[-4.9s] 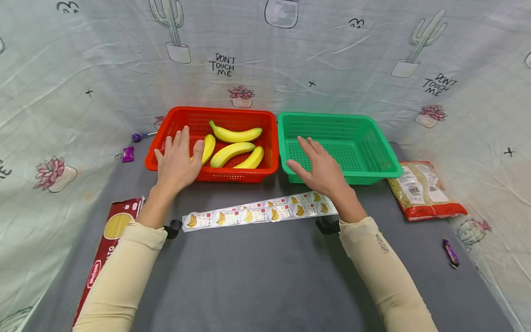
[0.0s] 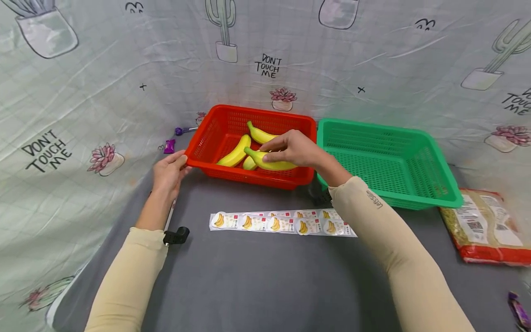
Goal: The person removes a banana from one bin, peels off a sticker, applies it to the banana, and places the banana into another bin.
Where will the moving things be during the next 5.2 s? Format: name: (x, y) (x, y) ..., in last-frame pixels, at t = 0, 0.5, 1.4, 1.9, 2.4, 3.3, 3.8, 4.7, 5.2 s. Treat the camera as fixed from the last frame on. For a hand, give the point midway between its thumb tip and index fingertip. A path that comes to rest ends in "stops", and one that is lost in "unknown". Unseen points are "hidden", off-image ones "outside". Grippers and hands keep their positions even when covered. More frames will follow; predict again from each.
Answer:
yellow banana: (275, 164) (290, 195) (295, 255) stops
white sticker with banana picture: (225, 220) (225, 220) (225, 220) (225, 220) (225, 220) (227, 220) (229, 215) (231, 207) (231, 206)
left hand: (184, 152) (185, 152) (185, 151) (184, 150) (204, 181) (221, 218) (221, 213) (224, 202) (224, 201)
right hand: (260, 155) (274, 187) (272, 246) (270, 253) (269, 253) (269, 254) (269, 252) (244, 198) (236, 201)

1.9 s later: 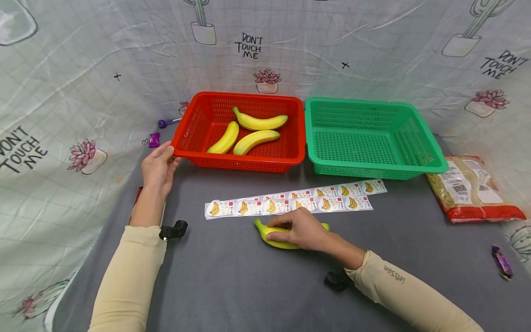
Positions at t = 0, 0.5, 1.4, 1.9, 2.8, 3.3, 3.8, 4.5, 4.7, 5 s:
white sticker with banana picture: (220, 207) (220, 207) (220, 208) (222, 203) (223, 195) stops
left hand: (169, 142) (193, 171) (214, 207) (213, 202) (215, 191) (215, 190) (214, 187) stops
right hand: (265, 236) (265, 236) (264, 237) (265, 236) (235, 184) (227, 188) stops

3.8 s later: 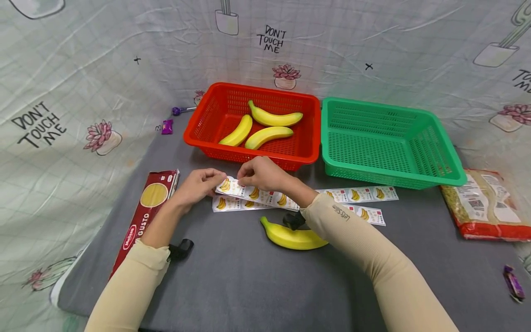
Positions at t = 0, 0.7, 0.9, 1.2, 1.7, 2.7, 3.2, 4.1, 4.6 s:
white sticker with banana picture: (231, 186) (231, 188) (232, 188) (231, 188) (232, 186) (252, 182) (264, 187) (290, 189) (299, 223)
left hand: (224, 179) (223, 177) (223, 177) (223, 178) (221, 179) (228, 173) (255, 183) (278, 188) (284, 225)
right hand: (237, 183) (237, 185) (237, 184) (236, 185) (237, 183) (259, 182) (268, 186) (300, 200) (313, 232)

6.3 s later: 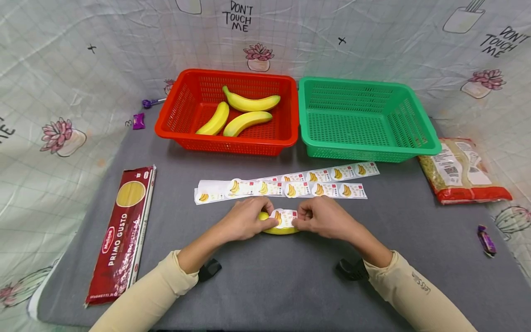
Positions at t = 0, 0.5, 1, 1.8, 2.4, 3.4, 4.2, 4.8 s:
yellow banana: (282, 225) (282, 225) (281, 224) (281, 224) (281, 224) (286, 223) (287, 222) (306, 180)
white sticker with banana picture: (285, 218) (285, 218) (284, 220) (283, 221) (283, 220) (285, 220) (285, 219) (303, 176)
left hand: (273, 220) (276, 224) (277, 221) (277, 222) (276, 223) (276, 223) (276, 222) (291, 179)
right hand: (296, 225) (297, 226) (296, 225) (290, 221) (291, 221) (438, 122) (435, 139) (432, 138)

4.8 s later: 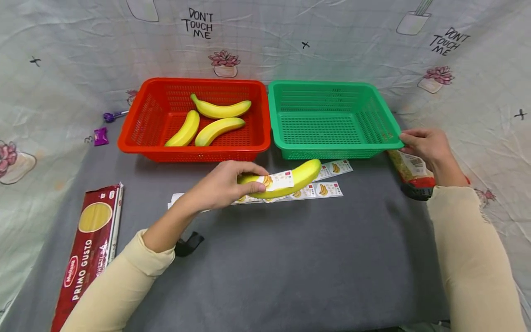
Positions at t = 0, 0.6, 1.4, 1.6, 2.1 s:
yellow banana: (280, 184) (323, 129) (335, 142) stops
white sticker with banana picture: (277, 181) (321, 125) (337, 141) stops
left hand: (266, 185) (310, 128) (328, 140) (327, 143) (326, 144)

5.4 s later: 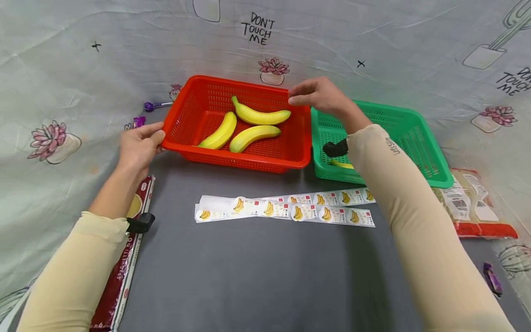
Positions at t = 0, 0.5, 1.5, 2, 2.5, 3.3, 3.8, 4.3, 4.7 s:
yellow banana: (253, 135) (253, 135) (251, 137) (251, 137) (254, 133) (280, 138) (294, 225) (298, 241) (298, 241)
right hand: (288, 97) (258, 120) (257, 131) (257, 131) (260, 126) (299, 138) (314, 226) (314, 243) (314, 244)

